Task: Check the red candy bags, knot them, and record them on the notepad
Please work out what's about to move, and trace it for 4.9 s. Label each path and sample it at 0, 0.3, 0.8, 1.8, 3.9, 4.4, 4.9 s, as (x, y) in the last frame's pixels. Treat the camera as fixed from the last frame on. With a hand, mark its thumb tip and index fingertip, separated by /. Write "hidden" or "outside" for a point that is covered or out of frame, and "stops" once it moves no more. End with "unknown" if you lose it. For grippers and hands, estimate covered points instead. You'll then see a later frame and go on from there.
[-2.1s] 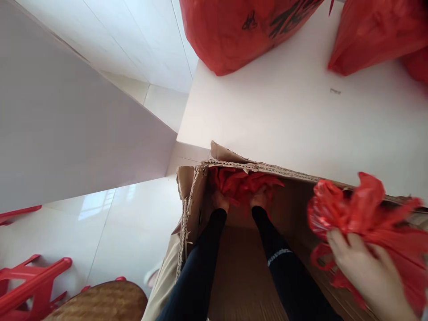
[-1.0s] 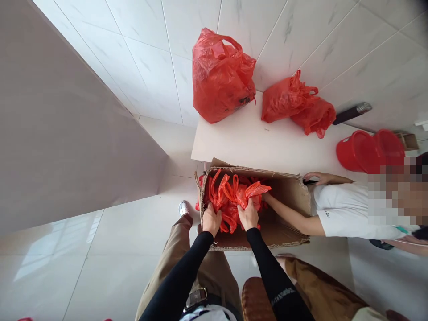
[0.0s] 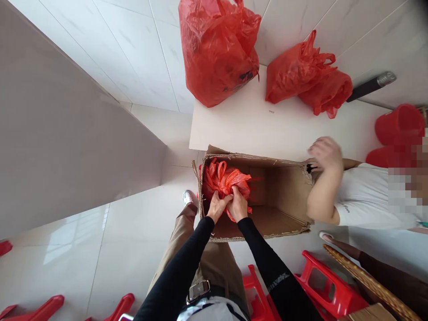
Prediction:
small bunch of red candy bags: hidden (251, 185) (251, 185) (242, 185) outside outside outside
right hand: (224, 195)/(229, 189) (222, 198)/(226, 190) (232, 204)/(232, 184) (238, 190)/(239, 184) outside unknown

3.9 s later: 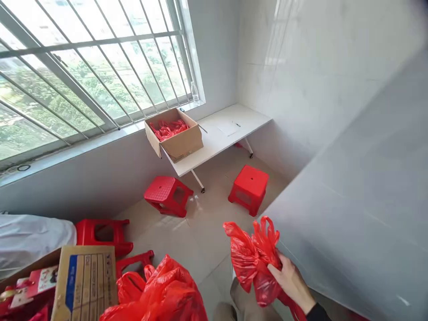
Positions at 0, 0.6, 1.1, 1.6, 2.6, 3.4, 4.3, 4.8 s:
large bunch of red candy bags: hidden (189, 153) (210, 114) (212, 109) (217, 110) stops
small bunch of red candy bags: (257, 260) (230, 160) (233, 117) (228, 106) (231, 107) stops
right hand: (270, 264)/(267, 253) (233, 159)/(235, 160) (232, 113)/(234, 115) (226, 103)/(228, 103) (245, 119)/(244, 118) unknown

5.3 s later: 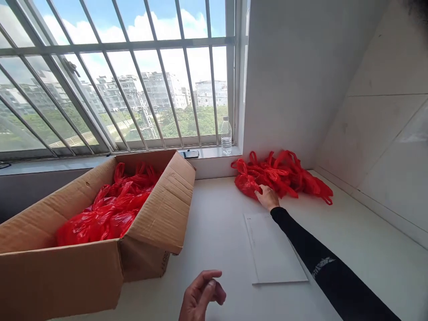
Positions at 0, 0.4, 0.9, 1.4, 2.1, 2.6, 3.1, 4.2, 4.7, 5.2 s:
red candy bag: (249, 185) (244, 235) (243, 265) (253, 289) (254, 285) (260, 285) (265, 308) (259, 320) (258, 315) (250, 307)
right hand: (253, 187)/(255, 186) (252, 242)/(251, 242) (267, 259)/(266, 264) (270, 268)/(270, 272) (286, 263)/(286, 260) (306, 277)/(307, 261) outside/(265, 317) (271, 299)/(266, 307) (272, 291)/(267, 300) (264, 301)/(253, 302)

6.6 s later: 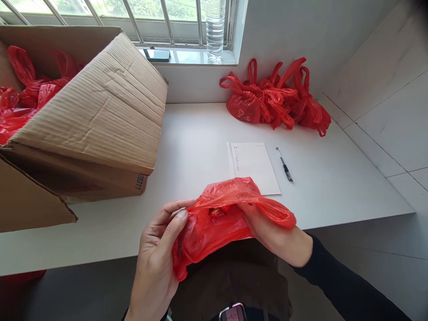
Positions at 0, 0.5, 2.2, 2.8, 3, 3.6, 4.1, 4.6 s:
red candy bag: (221, 218) (228, 215) (232, 236) (226, 229) (231, 226) (228, 231) (227, 217) (219, 219)
left hand: (191, 212)/(190, 206) (192, 214)/(193, 201) (266, 251)/(267, 261) (242, 228)/(235, 232) (224, 236)/(234, 235) (213, 223)/(231, 202) (178, 228)/(190, 201) (218, 216)/(223, 194)
right hand: (256, 213)/(236, 210) (275, 208)/(248, 207) (273, 227)/(255, 223) (259, 243)/(258, 260) (250, 205)/(232, 192) (234, 201)/(225, 208) (261, 187)/(252, 184) (232, 208)/(223, 190)

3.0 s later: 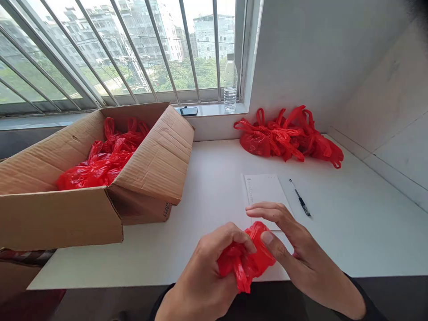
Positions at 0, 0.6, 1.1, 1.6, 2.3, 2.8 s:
red candy bag: (249, 255) (246, 260) (245, 248) (238, 250) (246, 249) (241, 244)
left hand: (242, 264)/(251, 262) (233, 251)/(247, 232) (202, 254)/(212, 229) (236, 247)/(241, 224) (221, 242)/(235, 225) (240, 250)/(248, 228)
right hand: (264, 236)/(248, 223) (250, 231)/(243, 237) (276, 220)/(268, 216) (250, 240)/(241, 220) (276, 226)/(267, 235) (259, 241)/(246, 226)

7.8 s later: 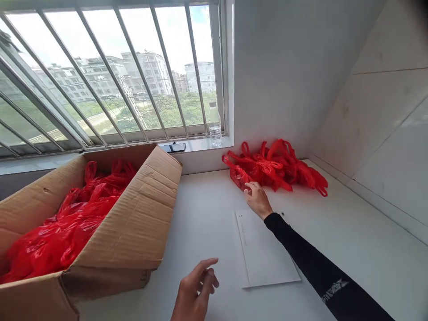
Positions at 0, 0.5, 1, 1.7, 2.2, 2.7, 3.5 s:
red candy bag: (241, 177) (240, 230) (235, 249) (229, 243) (229, 252) (233, 257) (236, 256)
left hand: (214, 270)/(219, 262) (209, 271)/(209, 261) (216, 249)/(222, 249) (218, 239)/(223, 232) (215, 251)/(215, 233) (225, 277)/(228, 281) (211, 255)/(213, 259)
right hand: (242, 189)/(243, 185) (250, 245)/(247, 232) (250, 264)/(249, 261) (242, 244)/(239, 230) (247, 244)/(243, 237) (247, 279)/(247, 279) (255, 257)/(255, 255)

